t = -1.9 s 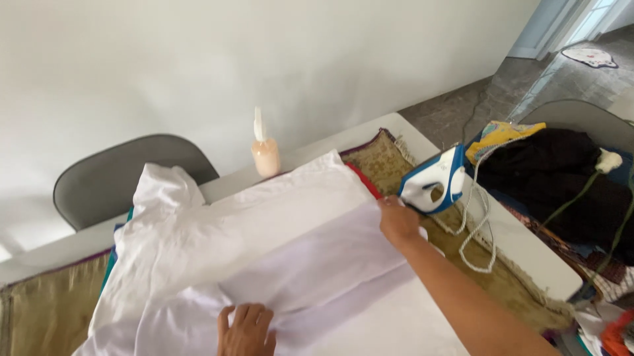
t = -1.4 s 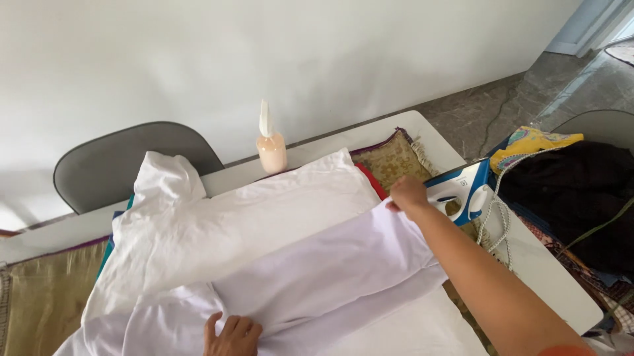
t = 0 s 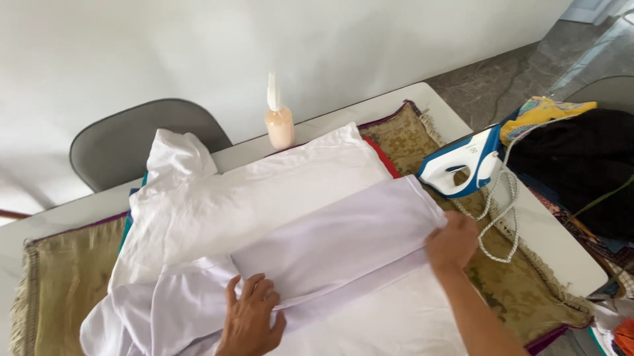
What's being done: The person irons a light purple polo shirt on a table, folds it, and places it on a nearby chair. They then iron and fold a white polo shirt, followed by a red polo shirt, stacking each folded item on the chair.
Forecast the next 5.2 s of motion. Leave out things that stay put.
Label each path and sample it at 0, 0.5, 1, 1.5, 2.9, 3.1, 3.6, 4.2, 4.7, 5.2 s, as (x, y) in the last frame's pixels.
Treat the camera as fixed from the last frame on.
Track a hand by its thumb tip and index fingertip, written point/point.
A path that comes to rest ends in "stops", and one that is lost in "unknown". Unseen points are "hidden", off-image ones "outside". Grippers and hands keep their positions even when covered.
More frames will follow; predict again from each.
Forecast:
light purple polo shirt: (277, 269) (291, 269) stops
blue and white iron: (463, 165) (463, 165) (380, 239) (375, 235) (177, 315) (161, 319) outside outside (334, 255) (430, 222)
left hand: (277, 310)/(280, 296) (339, 280)/(325, 246) (223, 315)/(190, 299) (220, 326)/(182, 314) (174, 353)/(160, 348) (166, 352)/(155, 348) outside outside (220, 332)/(207, 314) (365, 257)/(349, 228)
right hand: (438, 230)/(445, 216) (452, 205)/(487, 197) (376, 237)/(379, 211) (363, 234)/(372, 213) (178, 310)/(191, 271) (156, 308)/(176, 278) (117, 349)/(140, 314) (148, 354)/(168, 316) (330, 229)/(354, 218) (417, 205)/(442, 209)

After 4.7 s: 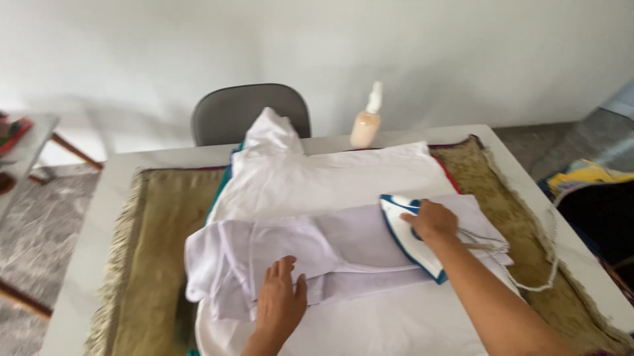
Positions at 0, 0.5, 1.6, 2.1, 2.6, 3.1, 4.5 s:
light purple polo shirt: (342, 252) (342, 252) (342, 252) (344, 252) (325, 258) (282, 260) (387, 253)
blue and white iron: (412, 234) (483, 234) (497, 179) stops
left hand: (301, 278)/(293, 261) (424, 251)/(411, 224) (428, 248)/(418, 221) (428, 291)/(409, 265) (265, 215)/(305, 219) (214, 253)/(205, 235) (321, 244)/(315, 243)
right hand: (398, 218)/(419, 215) (477, 216)/(497, 225) (504, 206)/(518, 200) (464, 241)/(477, 251) (353, 222)/(365, 215) (353, 254)/(361, 238) (459, 265)/(453, 256)

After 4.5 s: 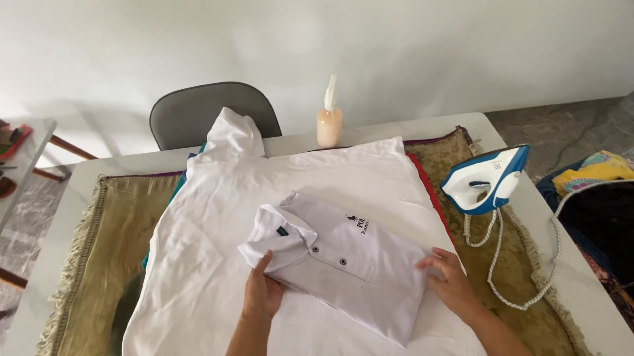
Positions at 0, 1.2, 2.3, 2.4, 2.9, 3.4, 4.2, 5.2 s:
light purple polo shirt: (342, 265) (341, 263) (345, 275) (336, 266) (397, 290) outside outside hidden
left hand: (270, 254)/(273, 250) (248, 268)/(244, 255) (279, 282)/(265, 284) (307, 290)/(303, 296) (355, 291)/(363, 282) outside outside outside
right hand: (427, 280)/(420, 270) (294, 192)/(290, 193) (407, 264)/(430, 257) (402, 273)/(423, 272) outside/(540, 337) outside outside (514, 291)/(513, 283)

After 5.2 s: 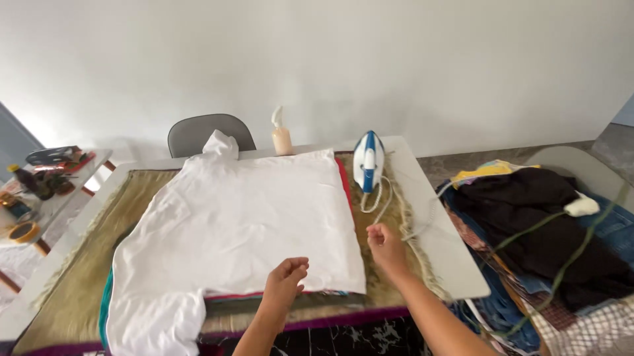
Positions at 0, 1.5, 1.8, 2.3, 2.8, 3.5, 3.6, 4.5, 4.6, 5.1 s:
blue and white iron: (369, 162) (369, 162) (369, 162) (369, 162) (369, 162) (369, 162) (369, 162) (310, 214) (270, 245) (209, 270)
peach spray bottle with white nozzle: (281, 135) (257, 153) (220, 222) (260, 235) (275, 162) (274, 141) stops
left hand: (303, 267)/(307, 261) (220, 210)/(215, 207) (107, 241)/(108, 241) (124, 221)/(125, 219) (258, 210)/(245, 197) (268, 216)/(248, 195) (269, 216)/(249, 194) (203, 247)/(196, 234) (171, 263)/(158, 252) (130, 304)/(128, 308)
right hand: (370, 234)/(369, 229) (243, 137)/(245, 133) (190, 207)/(194, 207) (224, 221)/(236, 215) (263, 145)/(277, 138) (265, 133)/(277, 118) (277, 140)/(288, 123) (306, 213)/(320, 202) (263, 249)/(273, 231) (198, 277)/(211, 257)

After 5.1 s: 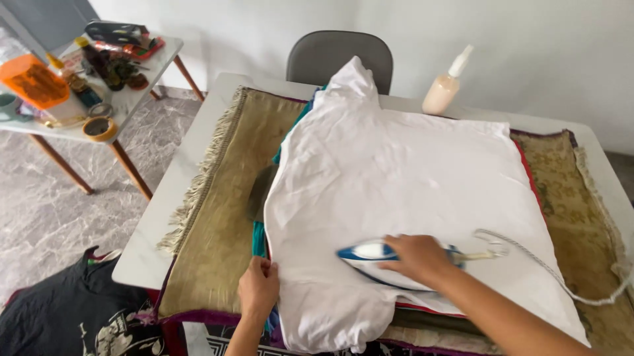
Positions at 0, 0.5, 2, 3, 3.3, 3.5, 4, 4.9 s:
blue and white iron: (394, 264) (346, 261) (460, 210) (350, 128) (341, 120) (369, 111) (339, 163) (439, 137)
left hand: (275, 264)/(269, 266) (258, 247)/(255, 245) (373, 208)/(354, 185) (300, 141)/(295, 142) (294, 139)/(294, 142) (292, 137)/(293, 141) (289, 140)/(291, 143) (426, 178)/(414, 152)
right hand: (379, 268)/(387, 242) (331, 265)/(342, 246) (450, 197)/(468, 187) (337, 125)/(351, 116) (329, 113)/(342, 103) (357, 100)/(372, 93) (331, 169)/(341, 156) (427, 129)/(439, 122)

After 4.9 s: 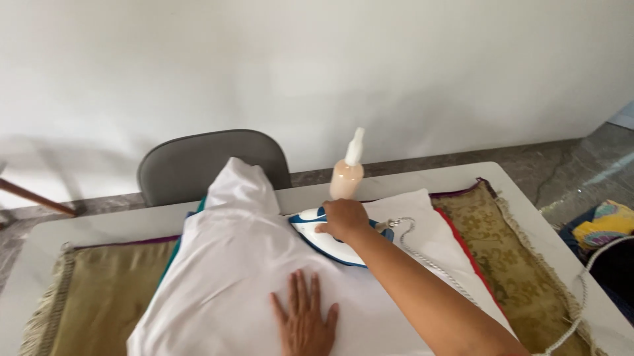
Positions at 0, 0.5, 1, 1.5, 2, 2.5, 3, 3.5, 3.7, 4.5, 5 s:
blue and white iron: (337, 235) (450, 227) (432, 333) outside outside outside outside outside (527, 315) (560, 281) (603, 297)
left hand: (337, 304)/(313, 270) (336, 304)/(314, 272) (322, 310)/(302, 279) outside outside outside outside outside outside/(443, 321) outside/(438, 349) outside
right hand: (320, 231)/(332, 215) (429, 213)/(446, 198) (398, 314)/(411, 298) outside outside outside outside (475, 329)/(491, 316) (477, 286)/(491, 280) (523, 295)/(530, 284) outside

